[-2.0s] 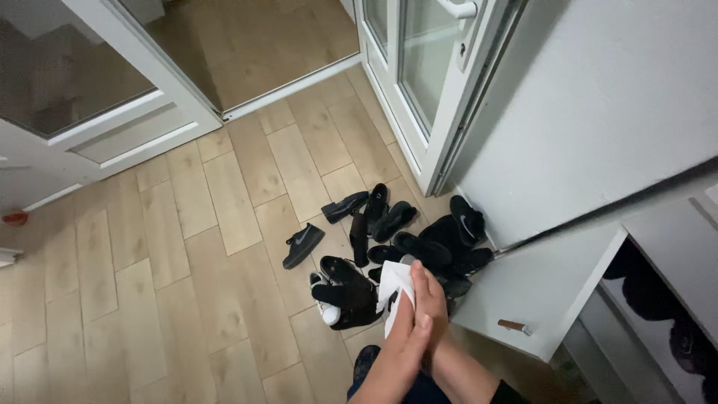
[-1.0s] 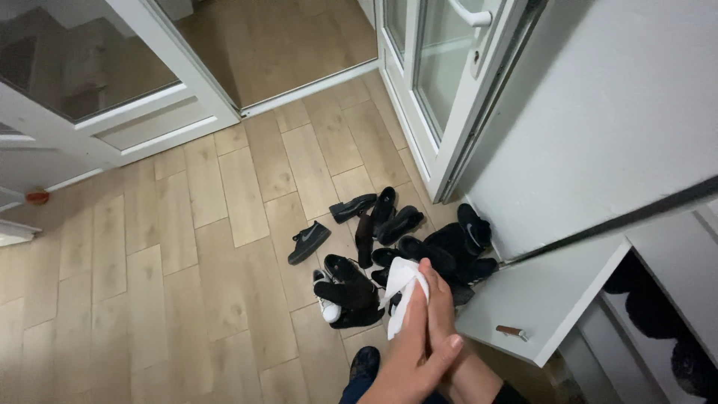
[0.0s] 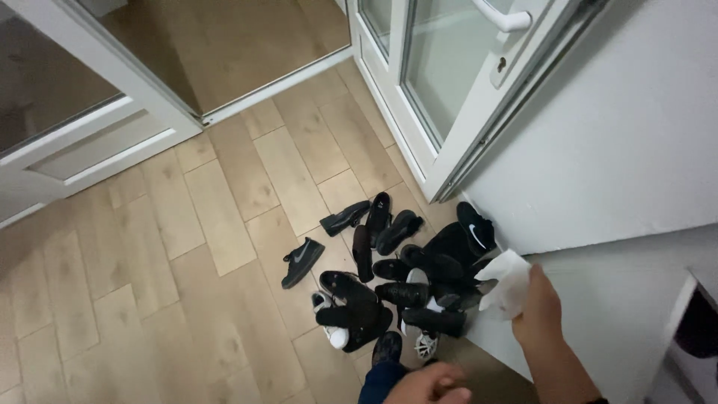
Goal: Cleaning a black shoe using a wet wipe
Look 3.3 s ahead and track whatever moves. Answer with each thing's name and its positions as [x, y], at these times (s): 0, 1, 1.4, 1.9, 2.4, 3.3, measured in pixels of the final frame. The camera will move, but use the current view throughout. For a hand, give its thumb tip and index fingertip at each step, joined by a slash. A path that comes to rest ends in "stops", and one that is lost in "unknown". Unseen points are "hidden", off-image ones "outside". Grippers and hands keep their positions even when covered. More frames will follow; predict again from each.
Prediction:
white wet wipe: [504, 284] [449, 301] [442, 289] [424, 260] [378, 252] [467, 230]
black sneaker with gray sole: [432, 263] [432, 263] [432, 263] [419, 218] [358, 207] [361, 126]
glossy black lace-up shoe: [403, 294] [403, 294] [403, 294] [371, 279] [339, 263] [350, 231]
left hand: [468, 384]/[465, 372] [384, 329]/[382, 331] [370, 310]/[377, 315] [363, 293]/[359, 287] [343, 279]/[341, 287] [364, 272]/[366, 270]
right hand: [536, 267]/[526, 272] [449, 276]/[444, 281] [442, 256]/[446, 253] [426, 232]/[432, 224] [378, 226]/[370, 204] [467, 202]/[464, 199]

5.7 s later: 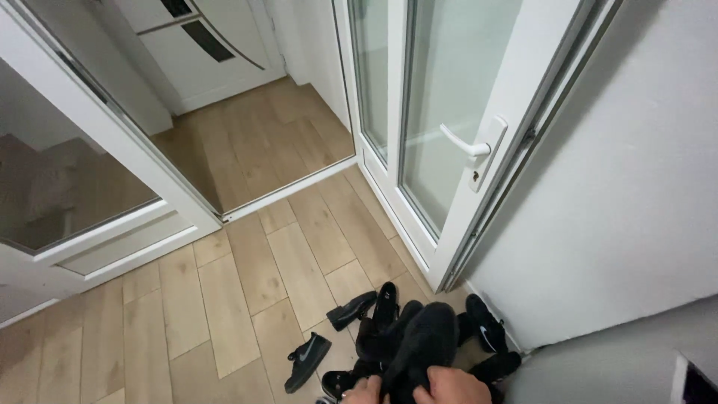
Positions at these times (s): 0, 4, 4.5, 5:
white wet wipe: hidden [439, 220] [446, 204] [417, 202]
right hand: [415, 383]/[438, 397] [452, 227]/[442, 203] [459, 221]/[446, 194] [422, 208]/[404, 200]

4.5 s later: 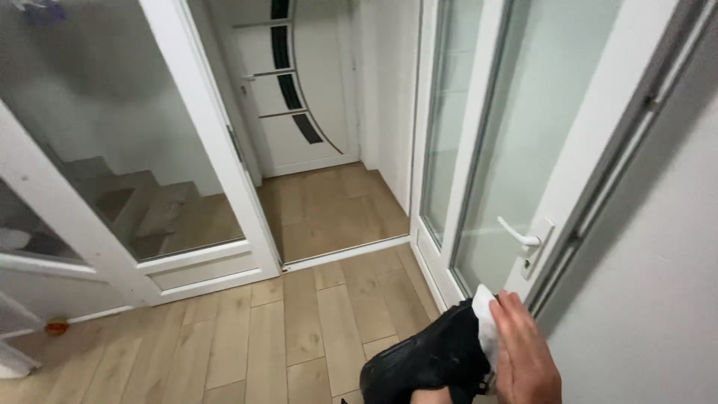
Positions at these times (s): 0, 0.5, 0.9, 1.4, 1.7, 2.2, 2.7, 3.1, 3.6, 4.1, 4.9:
white wet wipe: [486, 320] [453, 308] [486, 331] [527, 318] [518, 324] [521, 334] [510, 310] [498, 305] [493, 318] [498, 304] [519, 260]
black high-top shoe with chunky sole: hidden hidden [432, 353] [477, 352] [473, 366] [469, 374] [466, 367] [461, 357] [467, 344] [469, 324] [480, 316]
right hand: [499, 341]/[486, 308] [458, 316]/[439, 303] [490, 313]/[481, 299] [530, 298]/[529, 297] [525, 303]/[524, 302] [531, 300]/[524, 311] [520, 313]/[522, 278] [497, 325]/[513, 281] [488, 344]/[506, 299] [505, 324]/[501, 294] [514, 281]/[508, 260]

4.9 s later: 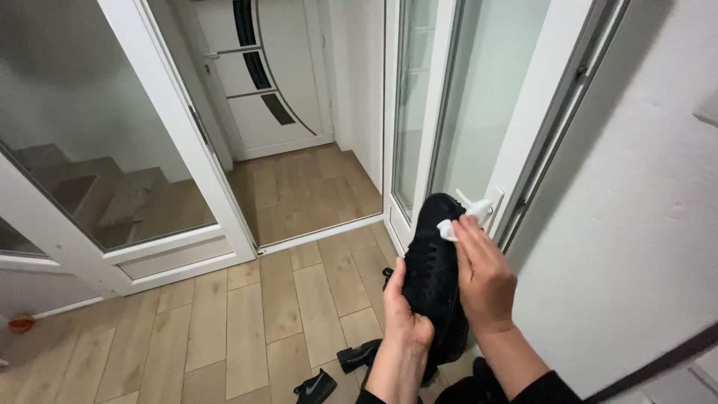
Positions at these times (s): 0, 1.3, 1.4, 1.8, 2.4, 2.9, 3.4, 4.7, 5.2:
white wet wipe: [463, 221] [442, 246] [443, 252] [438, 274] [459, 242] [439, 233] [454, 196] [466, 233] [446, 270]
black high-top shoe with chunky sole: [433, 275] [427, 264] [429, 265] [425, 258] [417, 263] [404, 267] [407, 269] [425, 274] [421, 262]
left hand: [401, 258]/[428, 251] [400, 254]/[425, 244] [399, 253]/[424, 244] [393, 256]/[416, 249] [407, 260]/[413, 240] [397, 265]/[408, 256] [419, 276]/[420, 264] [410, 272]/[423, 255] [388, 260]/[416, 243]
right hand: [459, 240]/[454, 222] [447, 278]/[428, 252] [448, 283]/[425, 260] [444, 309]/[418, 285] [475, 265]/[457, 245] [451, 257]/[434, 237] [476, 211]/[465, 186] [472, 233]/[475, 210] [451, 281]/[461, 244]

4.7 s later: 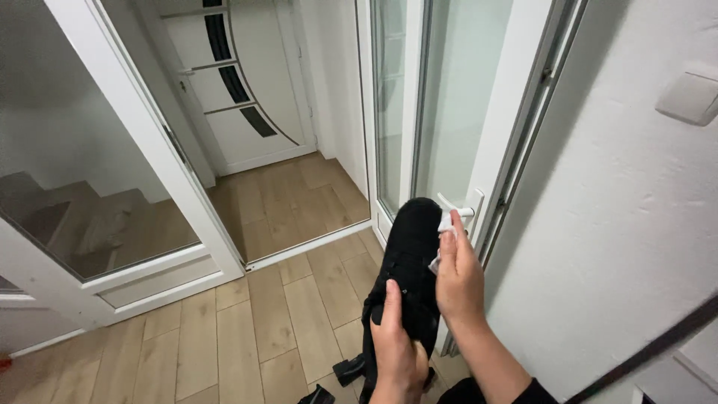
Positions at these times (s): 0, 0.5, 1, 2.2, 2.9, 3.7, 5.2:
white wet wipe: [444, 236] [427, 274] [424, 321] [455, 310] [425, 280] [419, 266] [418, 284]
black high-top shoe with chunky sole: [406, 281] [402, 268] [394, 260] [402, 279] [402, 285] [392, 284] [388, 272]
left hand: [391, 280]/[402, 261] [368, 269]/[396, 250] [351, 265]/[381, 243] [394, 264]/[368, 308] [402, 282]/[376, 314] [384, 274]/[375, 296] [382, 268]/[385, 256]
right hand: [449, 235]/[451, 212] [432, 285]/[440, 247] [427, 336]/[429, 298] [465, 308]/[465, 280] [424, 321]/[423, 275] [422, 303]/[411, 276] [425, 335]/[402, 305]

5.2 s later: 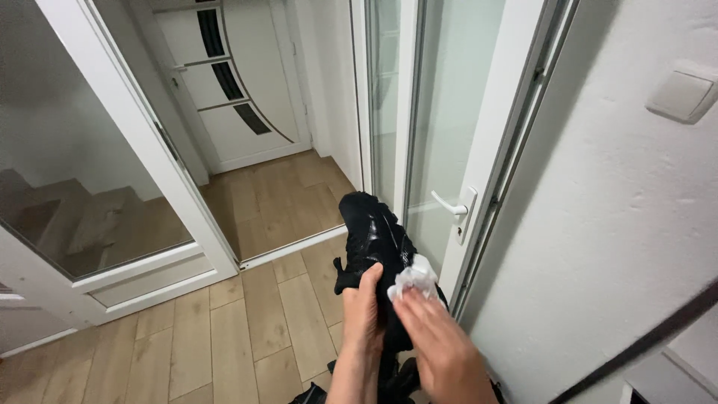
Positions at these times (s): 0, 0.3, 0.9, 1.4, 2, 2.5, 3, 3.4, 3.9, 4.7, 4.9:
white wet wipe: [414, 281] [420, 304] [421, 256] [424, 278] [448, 258] [447, 246] [442, 247] [439, 266] [457, 274] [431, 263] [425, 259]
black high-top shoe with chunky sole: [384, 269] [391, 269] [393, 269] [392, 271] [414, 277] [411, 272] [405, 269] [423, 286] [421, 290] [427, 299] [422, 299]
left hand: [378, 265]/[381, 253] [361, 257]/[391, 245] [370, 258]/[406, 250] [363, 254]/[390, 271] [442, 273]/[429, 303] [427, 270]/[416, 291] [408, 259]/[426, 272] [402, 255]/[417, 277] [398, 253]/[405, 277] [409, 277]/[420, 278] [403, 272]/[414, 280]
right hand: [421, 331]/[398, 301] [416, 350]/[397, 328] [393, 306]/[394, 260] [400, 349]/[401, 298] [430, 320]/[435, 260] [428, 304]/[425, 249] [421, 295]/[416, 258] [443, 308]/[417, 290] [432, 323]/[432, 286] [452, 259]/[432, 260] [445, 256]/[429, 260]

